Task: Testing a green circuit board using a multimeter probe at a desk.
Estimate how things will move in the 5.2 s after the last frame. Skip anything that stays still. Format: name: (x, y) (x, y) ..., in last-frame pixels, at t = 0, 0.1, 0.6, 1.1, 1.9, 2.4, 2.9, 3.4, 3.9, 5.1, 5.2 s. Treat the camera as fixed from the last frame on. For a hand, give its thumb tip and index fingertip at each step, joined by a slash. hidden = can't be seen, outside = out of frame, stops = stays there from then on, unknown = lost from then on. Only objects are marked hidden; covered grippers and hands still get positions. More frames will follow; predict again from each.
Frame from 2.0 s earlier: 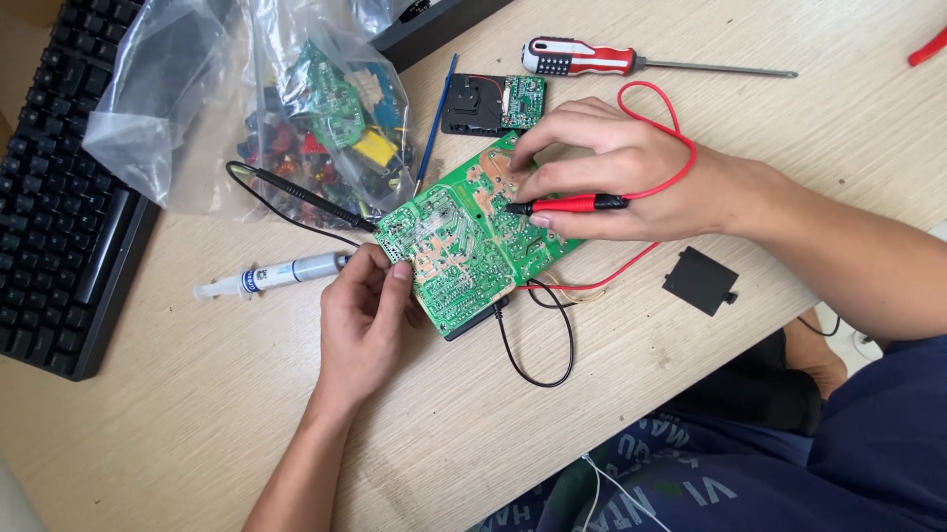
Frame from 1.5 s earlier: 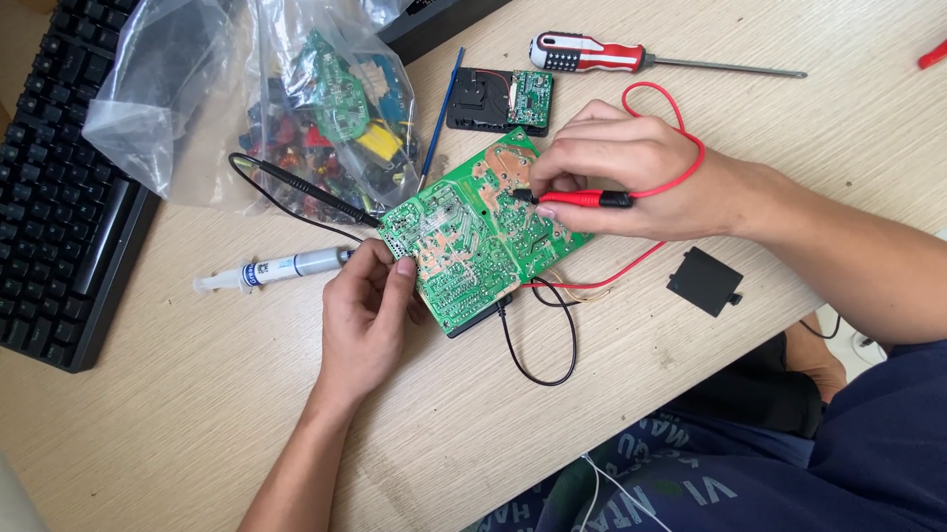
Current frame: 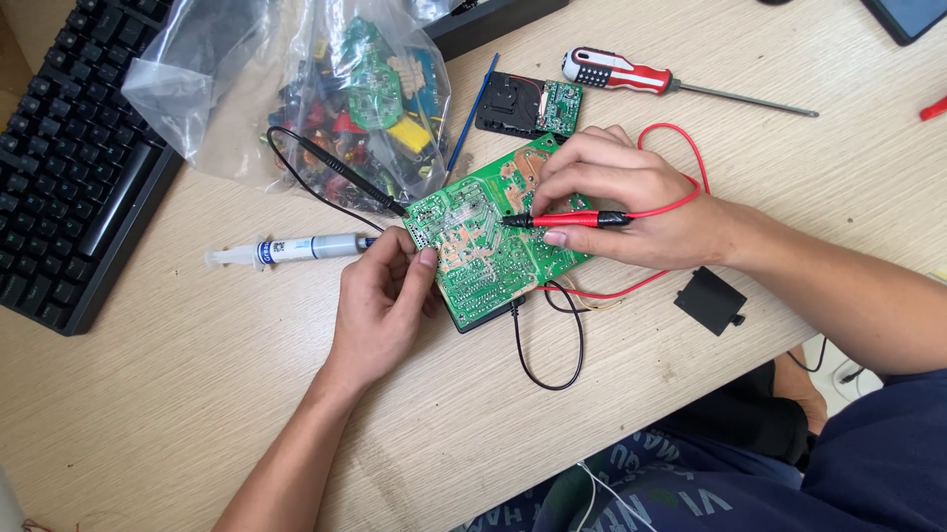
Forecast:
red multimeter probe: (570, 219) (566, 226) (566, 224) (575, 215) (599, 207) (606, 177) (629, 140) (627, 145) (636, 127) (606, 195) (608, 185)
right hand: (548, 236)/(534, 211) (548, 245)/(532, 220) (552, 236)/(538, 220) (551, 227)/(543, 216) (571, 213)/(575, 218) (595, 175)/(607, 207) (621, 147)/(629, 177) (619, 148)/(625, 182) (630, 148)/(637, 173) (577, 238)/(596, 205) (579, 193)/(600, 199)

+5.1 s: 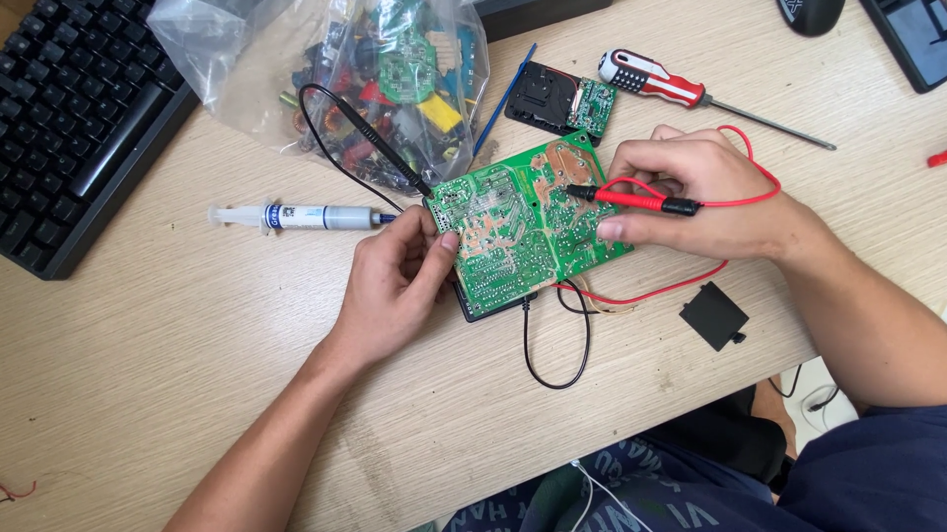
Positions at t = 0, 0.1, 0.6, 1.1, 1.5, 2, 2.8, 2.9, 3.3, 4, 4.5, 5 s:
red multimeter probe: (633, 199) (637, 190) (647, 175) (652, 161) (647, 169) (634, 181) (612, 200) (610, 201) (601, 219) (606, 238) (600, 256) (596, 270)
right hand: (599, 239)/(621, 208) (608, 194)/(627, 202) (626, 160)/(641, 182) (629, 144)/(653, 171) (621, 154)/(640, 175) (608, 171)/(625, 188) (589, 193)/(598, 200) (590, 196)/(594, 201) (582, 216)/(596, 222) (577, 236)/(599, 237) (574, 255)/(594, 258) (573, 267)/(587, 274)

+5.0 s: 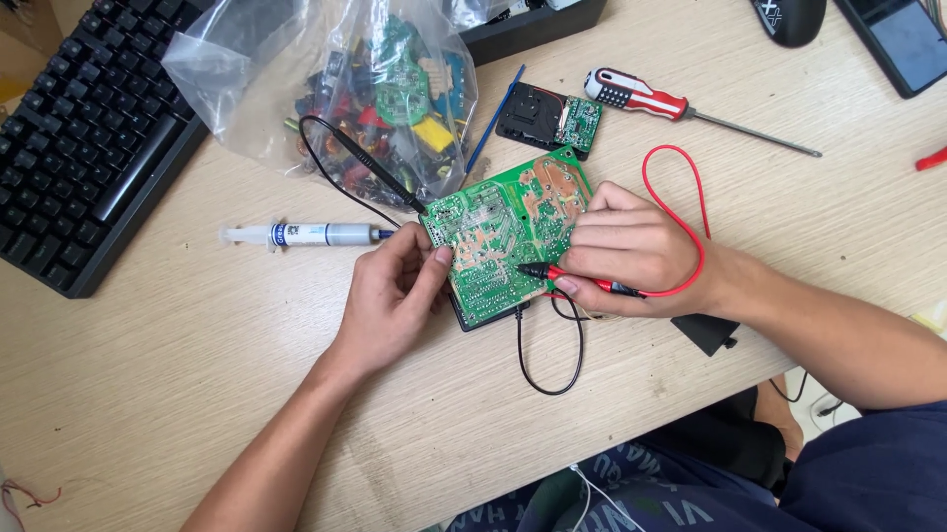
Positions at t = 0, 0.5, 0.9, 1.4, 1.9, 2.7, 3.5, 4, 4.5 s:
red multimeter probe: (582, 279) (579, 291) (578, 292) (580, 296) (579, 299) (580, 296) (602, 268) (601, 256) (607, 250)
right hand: (559, 277)/(574, 284) (553, 288)/(566, 292) (554, 292)/(564, 293) (554, 294)/(566, 297) (552, 299)/(565, 302) (554, 295)/(569, 300) (569, 266)/(577, 269) (581, 264)/(563, 214) (586, 258)/(567, 215)

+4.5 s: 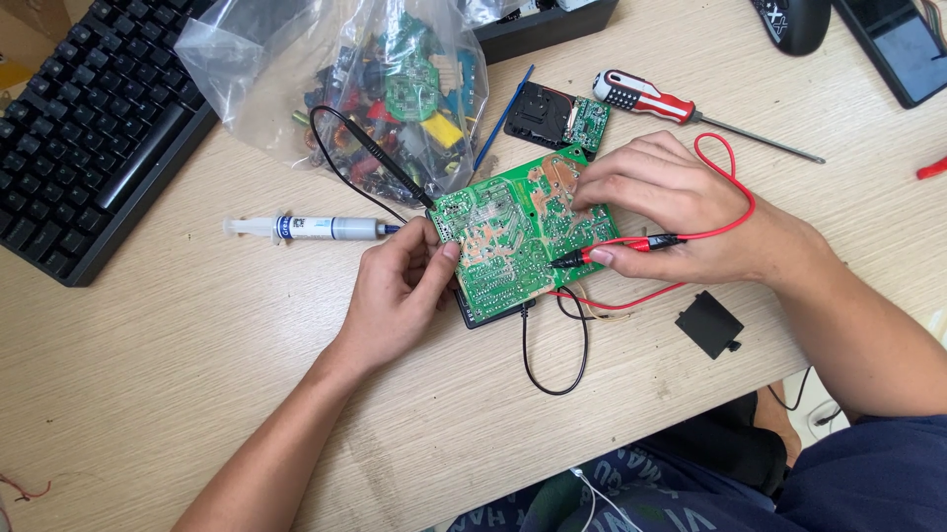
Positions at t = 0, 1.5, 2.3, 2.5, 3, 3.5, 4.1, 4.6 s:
red multimeter probe: (616, 248) (638, 225) (642, 220) (638, 216) (634, 205) (639, 200) (632, 197) (631, 204)
right hand: (594, 256)/(576, 213) (611, 228)/(583, 211) (616, 225)/(585, 213) (612, 219)/(587, 203) (608, 209)/(585, 188) (609, 205)/(585, 183) (605, 207)/(584, 171) (596, 207)/(576, 174)

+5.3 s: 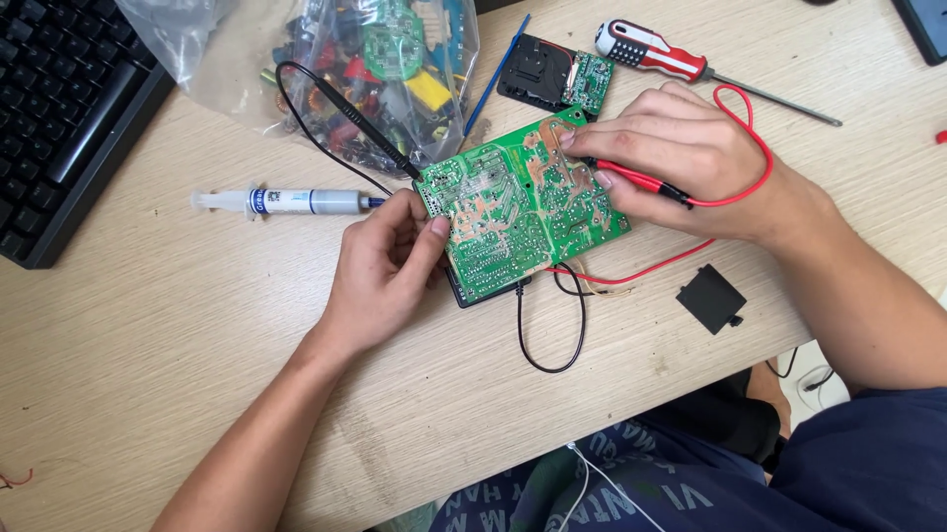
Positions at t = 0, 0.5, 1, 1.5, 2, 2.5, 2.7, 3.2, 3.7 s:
red multimeter probe: (636, 176) (626, 179) (633, 184) (632, 193) (626, 191) (629, 186) (625, 192) (635, 219) (632, 237)
right hand: (595, 178)/(567, 147) (589, 181)/(554, 152) (598, 181)/(565, 156) (597, 185)/(564, 163) (592, 188)/(561, 161) (595, 182)/(562, 160) (592, 189)/(561, 165) (594, 219)/(565, 195) (591, 215)/(561, 210)

